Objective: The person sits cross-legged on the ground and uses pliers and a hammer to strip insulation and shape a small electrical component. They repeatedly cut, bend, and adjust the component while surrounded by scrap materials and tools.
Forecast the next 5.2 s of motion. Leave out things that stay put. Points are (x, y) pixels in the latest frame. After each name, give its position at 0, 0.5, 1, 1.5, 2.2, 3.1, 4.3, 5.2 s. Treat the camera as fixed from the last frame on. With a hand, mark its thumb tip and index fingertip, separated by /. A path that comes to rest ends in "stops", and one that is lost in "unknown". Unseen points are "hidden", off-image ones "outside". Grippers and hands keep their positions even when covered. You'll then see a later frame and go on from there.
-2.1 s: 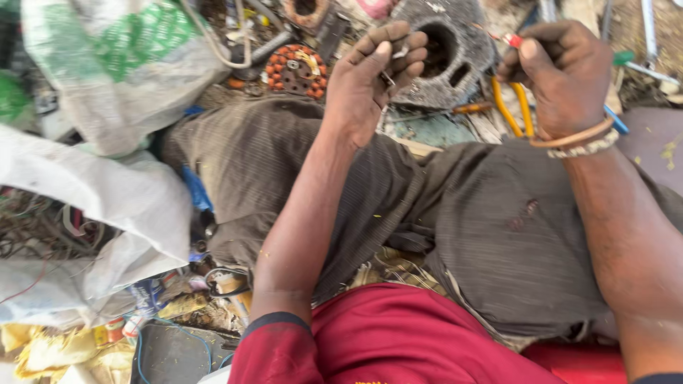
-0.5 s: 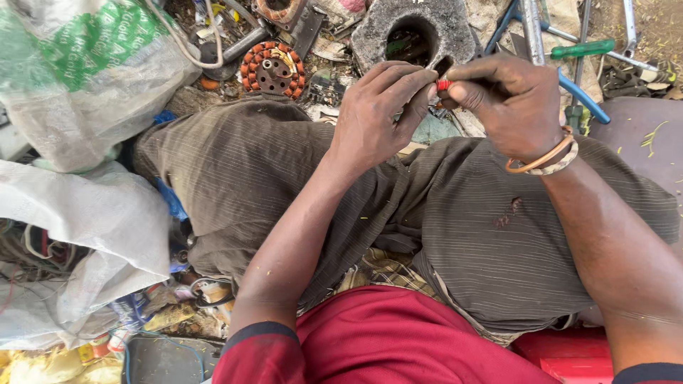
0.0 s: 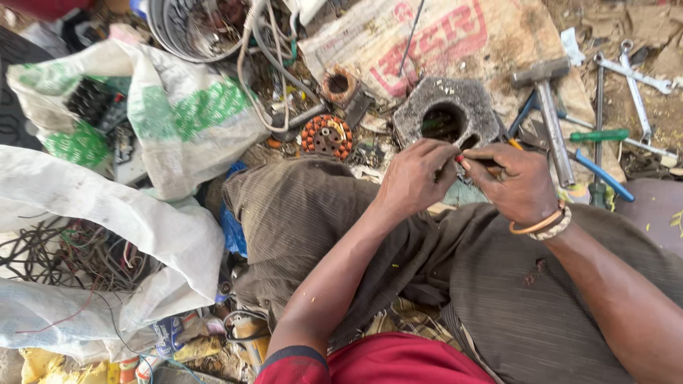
left hand: (451, 165)/(456, 150) (456, 164)/(457, 151) (457, 161)/(460, 149) (454, 164)/(452, 149) (445, 163)/(447, 156) (440, 164)/(445, 160) (460, 157)/(456, 165) (435, 165)/(450, 153)

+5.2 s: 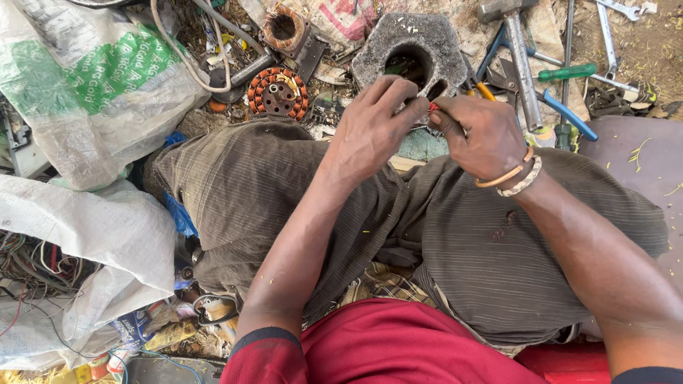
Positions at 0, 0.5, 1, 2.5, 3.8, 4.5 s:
small red component with copper wire: (432, 107) (434, 107) (437, 107) (448, 119) (435, 96) (441, 103)
left hand: (406, 116)/(421, 101) (425, 108)/(423, 99) (418, 94)/(420, 93) (416, 88)/(417, 90) (426, 99)/(421, 95) (421, 99)/(416, 94)
right hand: (434, 117)/(434, 107) (435, 116)/(430, 104) (429, 119)/(430, 101) (458, 120)/(455, 100) (433, 106)/(433, 89) (438, 119)/(429, 108)

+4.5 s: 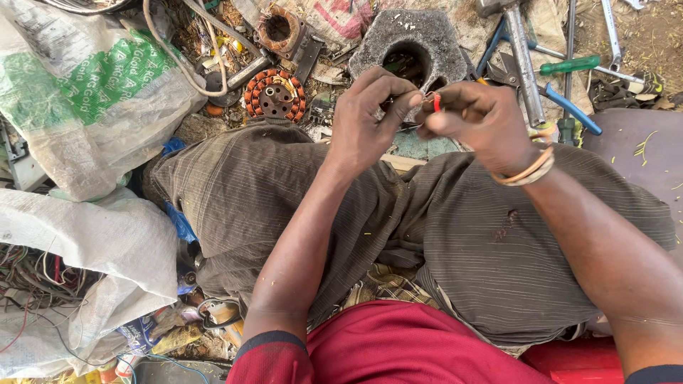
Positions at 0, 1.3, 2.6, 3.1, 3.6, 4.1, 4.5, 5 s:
small red component with copper wire: (437, 102) (445, 104) (431, 95) (439, 106) (441, 95) (450, 79) (451, 84) (439, 92)
left hand: (416, 99)/(411, 94) (426, 104)/(424, 102) (423, 100)/(419, 100) (428, 111)/(427, 104) (425, 109)/(421, 102) (422, 114)/(421, 87) (421, 110)/(412, 105) (432, 111)/(407, 118)
right hand: (434, 119)/(425, 108) (453, 103)/(433, 120) (439, 103)/(431, 81) (444, 112)/(432, 103) (443, 108)/(442, 91) (451, 93)/(450, 70) (449, 98)/(450, 74) (439, 105)/(439, 80)

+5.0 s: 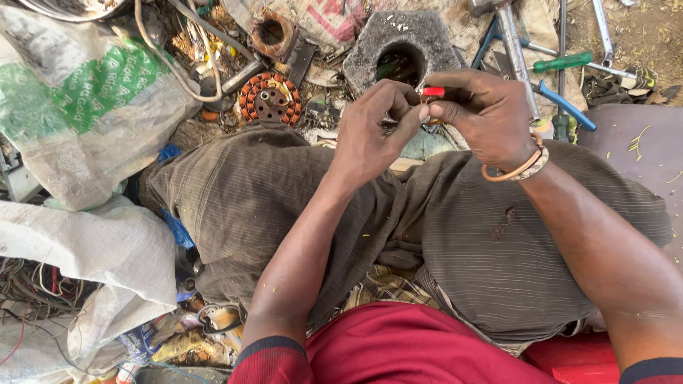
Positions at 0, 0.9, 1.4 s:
left hand: (426, 111)/(401, 118) (411, 101)/(411, 89) (413, 102)/(418, 98)
right hand: (433, 105)/(433, 80) (421, 113)/(420, 87) (433, 116)/(429, 100)

